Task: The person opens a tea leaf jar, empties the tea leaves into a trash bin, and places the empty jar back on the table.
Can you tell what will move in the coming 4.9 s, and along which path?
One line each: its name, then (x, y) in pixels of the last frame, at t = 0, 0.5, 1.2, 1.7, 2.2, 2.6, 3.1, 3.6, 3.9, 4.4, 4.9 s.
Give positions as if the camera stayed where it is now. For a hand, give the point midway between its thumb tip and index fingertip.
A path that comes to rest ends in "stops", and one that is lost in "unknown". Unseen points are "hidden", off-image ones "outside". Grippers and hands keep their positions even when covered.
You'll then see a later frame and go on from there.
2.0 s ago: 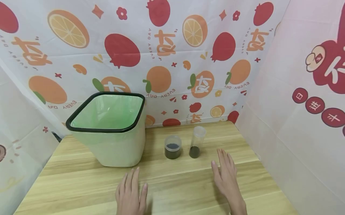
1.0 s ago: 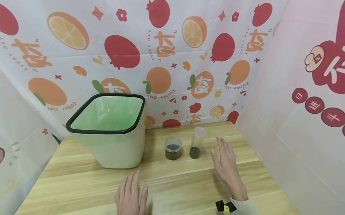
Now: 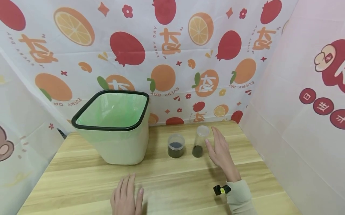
translucent round jar lid: (203, 130) (203, 130) (203, 130) (202, 130) (204, 130) (205, 130) (209, 127) (210, 125) (210, 125) (210, 124) (209, 122)
left hand: (128, 182) (127, 181) (128, 181) (130, 181) (132, 181) (133, 180) (133, 179) (133, 175) (134, 174) (137, 168) (141, 164)
right hand: (201, 133) (198, 132) (196, 132) (194, 133) (194, 133) (196, 132) (200, 129) (200, 127) (200, 126) (200, 126) (198, 125)

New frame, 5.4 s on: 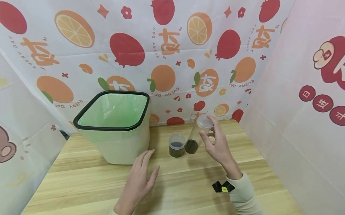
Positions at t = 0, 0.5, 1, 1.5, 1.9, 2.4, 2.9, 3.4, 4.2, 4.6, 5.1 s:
tall clear tea jar: (198, 135) (193, 138) (188, 142) (183, 145) (180, 147) (178, 149) (177, 151) (174, 152) (172, 155) (172, 156) (174, 159)
translucent round jar lid: (205, 121) (201, 123) (198, 126) (194, 129) (191, 131) (189, 134) (187, 135) (185, 138) (186, 143) (187, 146) (190, 149)
left hand: (146, 159) (152, 158) (156, 160) (161, 160) (162, 158) (165, 158) (165, 157) (162, 158) (158, 161) (158, 164) (157, 167)
right hand: (194, 124) (190, 126) (187, 129) (183, 131) (180, 133) (178, 136) (176, 137) (173, 139) (172, 143) (173, 146) (174, 148)

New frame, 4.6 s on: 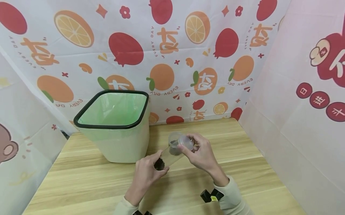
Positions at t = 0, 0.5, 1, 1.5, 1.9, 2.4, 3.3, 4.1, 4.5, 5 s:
tall clear tea jar: (171, 154) (173, 157) (172, 162) (169, 164) (170, 163) (169, 161) (168, 161) (165, 160) (162, 158) (159, 158)
translucent round jar lid: (186, 143) (188, 146) (187, 149) (186, 153) (184, 151) (184, 149) (185, 150) (190, 146) (199, 141) (211, 140)
left hand: (157, 162) (157, 165) (159, 170) (157, 171) (156, 171) (156, 171) (155, 170) (152, 170) (150, 167) (149, 167)
right hand: (172, 144) (173, 146) (172, 151) (172, 158) (177, 160) (173, 145) (171, 153) (177, 148) (185, 141) (199, 140)

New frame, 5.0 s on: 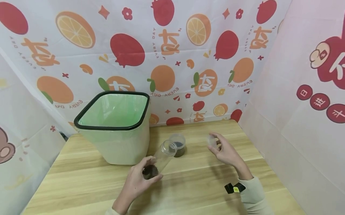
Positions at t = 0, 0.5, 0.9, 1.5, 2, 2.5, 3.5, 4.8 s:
tall clear tea jar: (160, 159) (160, 160) (159, 161) (159, 160) (159, 160) (159, 158) (135, 146) (90, 126)
translucent round jar lid: (212, 142) (218, 146) (220, 151) (221, 154) (220, 156) (220, 155) hidden (223, 156)
left hand: (149, 169) (150, 170) (149, 169) (149, 168) (149, 168) (147, 166) (124, 157) (76, 138)
right hand: (200, 141) (207, 145) (210, 149) (212, 154) (210, 155) (209, 148) (194, 143) (175, 142)

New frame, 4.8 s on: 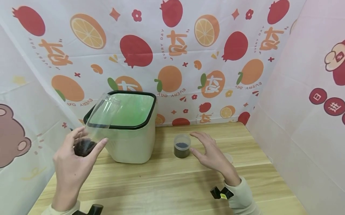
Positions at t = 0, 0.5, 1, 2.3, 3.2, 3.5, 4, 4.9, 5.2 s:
tall clear tea jar: (99, 124) (100, 126) (98, 125) (98, 122) (104, 118) (106, 116) (108, 116) (110, 114) (111, 113)
left hand: (85, 135) (83, 133) (77, 130) (77, 121) (84, 114) (87, 111) (91, 109) (96, 107) (94, 109)
right hand: (181, 142) (182, 143) (182, 144) (182, 145) (176, 141) (159, 130) (130, 119) (111, 117) (111, 117)

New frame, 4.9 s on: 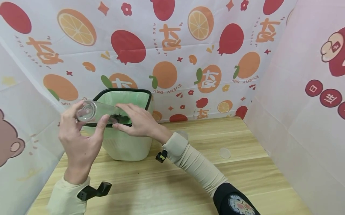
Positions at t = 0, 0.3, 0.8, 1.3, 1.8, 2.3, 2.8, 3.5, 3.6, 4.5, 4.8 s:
tall clear tea jar: (102, 113) (104, 112) (106, 115) (107, 112) (122, 98) (124, 96) (119, 99) (117, 100) (117, 100) (112, 113) (118, 119)
left hand: (86, 107) (85, 109) (89, 116) (91, 112) (69, 125) (65, 139) (66, 144) (64, 146) (66, 145) (73, 133) (78, 130)
right hand: (104, 116) (105, 116) (102, 116) (103, 115) (110, 105) (112, 105) (109, 109) (109, 110) (109, 110) (108, 107) (111, 111)

